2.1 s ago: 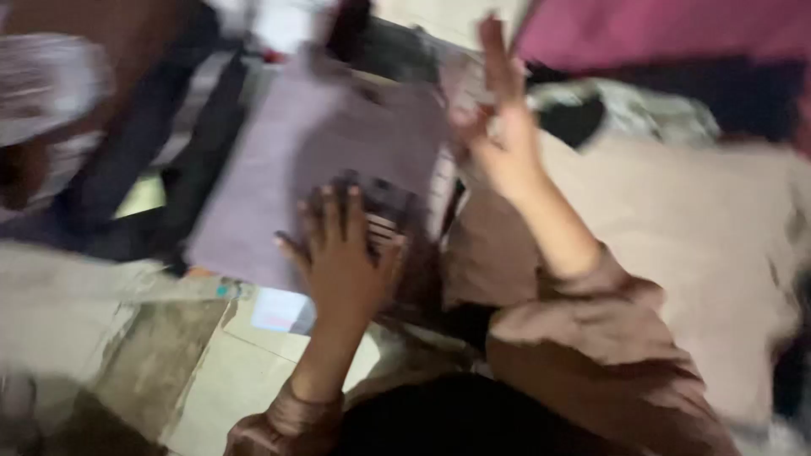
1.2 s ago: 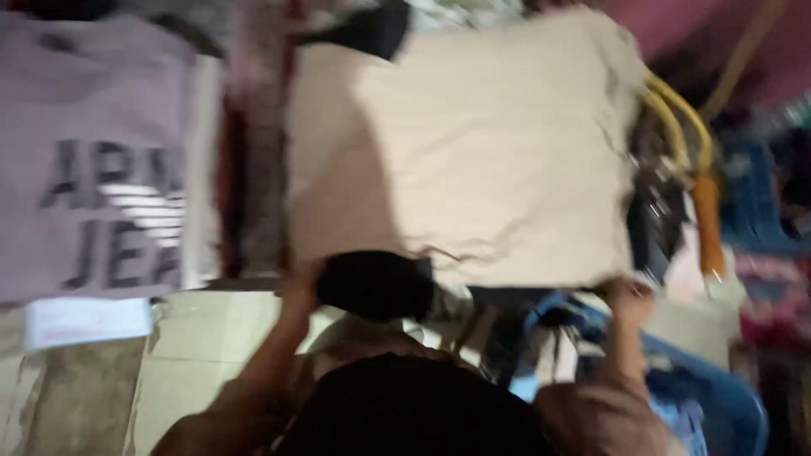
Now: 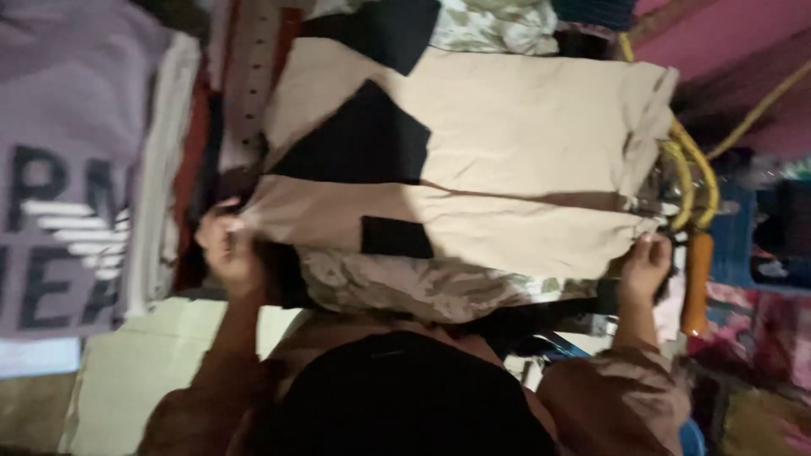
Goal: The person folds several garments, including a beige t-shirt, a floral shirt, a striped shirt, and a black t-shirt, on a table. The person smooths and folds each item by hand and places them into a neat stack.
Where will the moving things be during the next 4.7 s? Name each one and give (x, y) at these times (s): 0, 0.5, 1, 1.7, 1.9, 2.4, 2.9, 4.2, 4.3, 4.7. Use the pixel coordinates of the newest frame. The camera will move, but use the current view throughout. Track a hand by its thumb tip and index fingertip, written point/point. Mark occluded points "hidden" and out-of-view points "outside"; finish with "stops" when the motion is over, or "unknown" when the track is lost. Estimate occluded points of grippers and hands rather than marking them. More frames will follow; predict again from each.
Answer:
beige t-shirt with black trim: (463, 158) (440, 156) (394, 165) (421, 156) (423, 155) (449, 167) (464, 163) (433, 160) (434, 155) (449, 158)
left hand: (243, 223)/(242, 225) (250, 250)/(224, 228) (255, 249)/(249, 239) (283, 121)/(275, 112) (268, 113)/(267, 96) (239, 108)/(244, 114) (240, 112)/(254, 112) (235, 72)/(233, 81) (241, 71)/(244, 72) (282, 68)/(278, 64)
right hand: (637, 232)/(635, 239) (588, 230)/(615, 219) (383, 134)/(396, 123) (519, 111)/(528, 70) (544, 119)/(549, 104) (625, 201)/(628, 194) (617, 208)/(619, 188) (566, 156)/(583, 145) (584, 165)/(600, 150) (618, 170)/(628, 167)

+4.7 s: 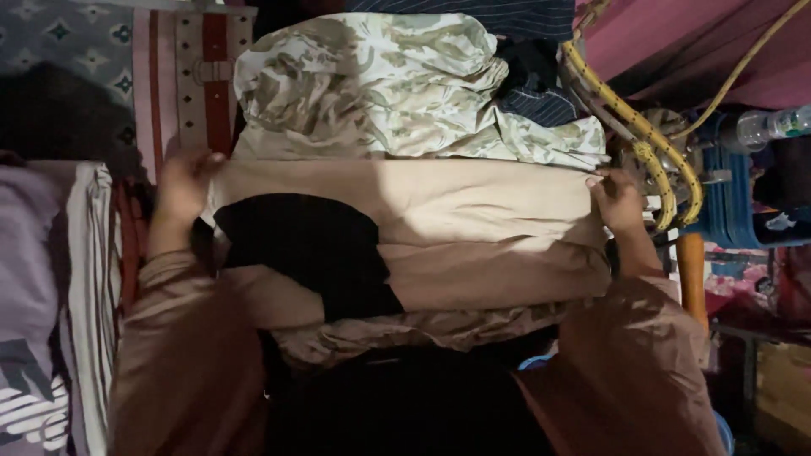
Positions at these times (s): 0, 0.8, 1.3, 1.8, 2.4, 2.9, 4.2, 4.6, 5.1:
beige t-shirt with black trim: (405, 238) (400, 241) (378, 240) (348, 229) (298, 240) (303, 248) (355, 231) outside outside
left hand: (215, 158)/(211, 154) (413, 271)/(421, 220) (413, 268)/(418, 223) (459, 222)/(455, 203) (237, 234)/(239, 212) (219, 163)/(194, 153) (275, 142)/(273, 146) unknown
right hand: (587, 181)/(597, 175) (571, 221)/(583, 220) (535, 231)/(539, 213) (443, 265)/(461, 236) (306, 313)/(281, 297) (263, 308)/(247, 288) (424, 179)/(429, 178) unknown

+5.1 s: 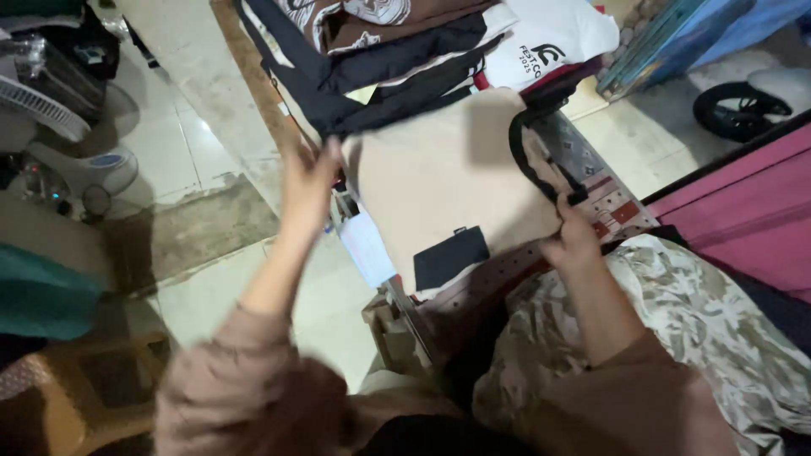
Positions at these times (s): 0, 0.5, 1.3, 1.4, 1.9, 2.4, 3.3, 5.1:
beige t-shirt with black trim: (450, 190) (433, 189) (441, 215) (443, 215) (441, 215) (433, 202) (430, 195) (419, 158)
left hand: (338, 135)/(316, 127) (348, 193)/(334, 195) (431, 248)/(411, 189) (455, 216)/(444, 158) (442, 208)/(426, 164) (448, 285)/(380, 244) (433, 304)/(433, 290) (457, 330)/(465, 322)
right hand: (567, 186)/(554, 177) (562, 160)/(551, 151) (442, 187)/(442, 135) (445, 177)/(448, 122) (458, 165)/(474, 111) (453, 156)/(470, 106) (452, 149)/(475, 103) outside

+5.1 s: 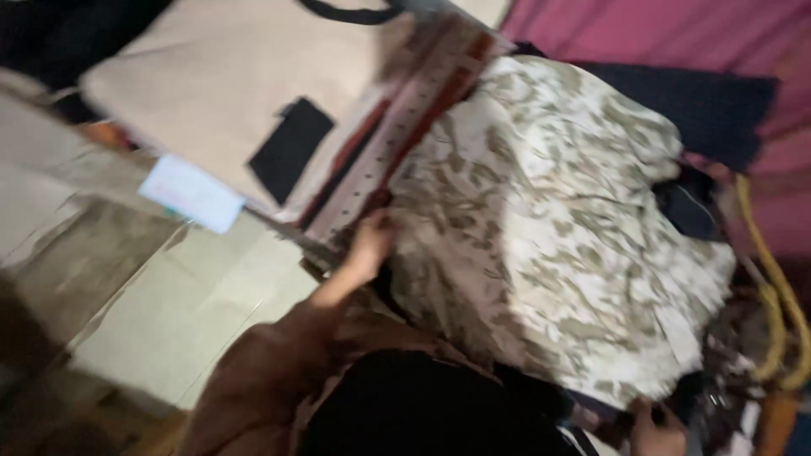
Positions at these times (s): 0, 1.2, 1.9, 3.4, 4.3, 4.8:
green and white floral shirt: (551, 234) (535, 235) (547, 219) (548, 232) (542, 253) (534, 221)
left hand: (396, 232)/(400, 222) (440, 178)/(432, 141) (510, 64)/(501, 74) (404, 156)/(406, 151) (383, 318)/(389, 306) (462, 270)/(449, 242)
right hand: (642, 399)/(659, 408) (632, 329)/(638, 317) (663, 233)/(683, 230) (624, 364)/(655, 344) (622, 451)/(627, 440) (639, 359)/(658, 347)

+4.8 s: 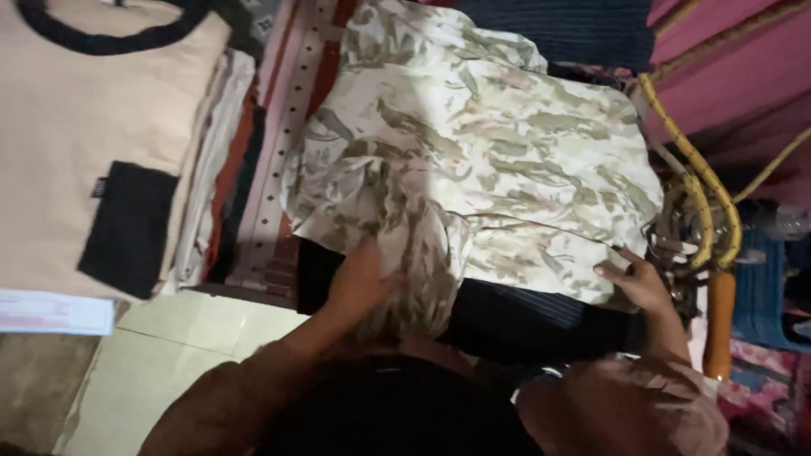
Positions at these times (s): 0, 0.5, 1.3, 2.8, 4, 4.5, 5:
green and white floral shirt: (463, 177) (471, 173) (467, 165) (458, 157) (458, 186) (454, 182) (464, 168)
left hand: (402, 260)/(382, 236) (369, 160)/(356, 136) (314, 243)/(295, 220) (314, 139)/(309, 124) (307, 121)/(317, 124) (317, 120)/(324, 115) (318, 119)/(331, 117)
right hand: (600, 270)/(614, 251) (616, 267)/(615, 262) (616, 215)/(637, 205) (613, 154)/(609, 134) (619, 261)/(616, 245) (589, 168)/(593, 152) (586, 152)/(586, 157)

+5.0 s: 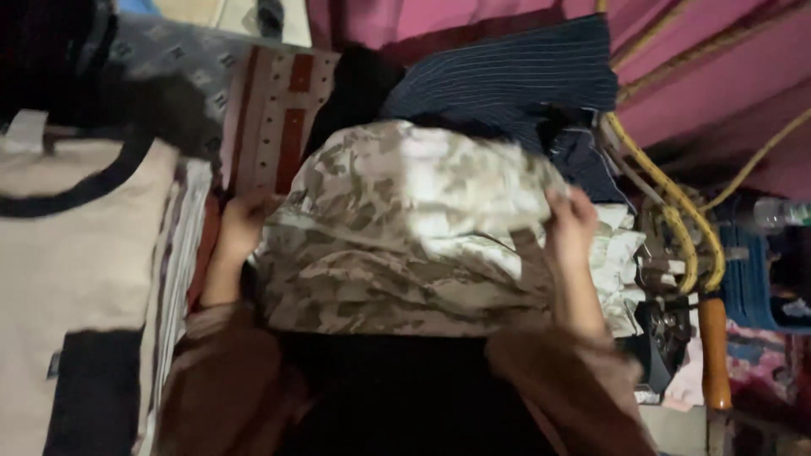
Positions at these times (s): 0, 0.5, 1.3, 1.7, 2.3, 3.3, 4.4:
green and white floral shirt: (424, 234) (434, 263) (450, 260) (427, 262) (434, 266) (452, 266) (448, 257)
left hand: (261, 209)/(274, 203) (262, 199)/(273, 198) (357, 200)/(358, 175) (498, 278)/(515, 245) (385, 243)/(388, 199) (274, 188)/(267, 204) (348, 201)/(354, 180)
right hand: (549, 196)/(550, 202) (561, 289)/(574, 286) (589, 257)/(594, 251) (596, 256)/(608, 256) (600, 240)/(633, 221) (621, 227)/(629, 231) (600, 243)/(611, 238)

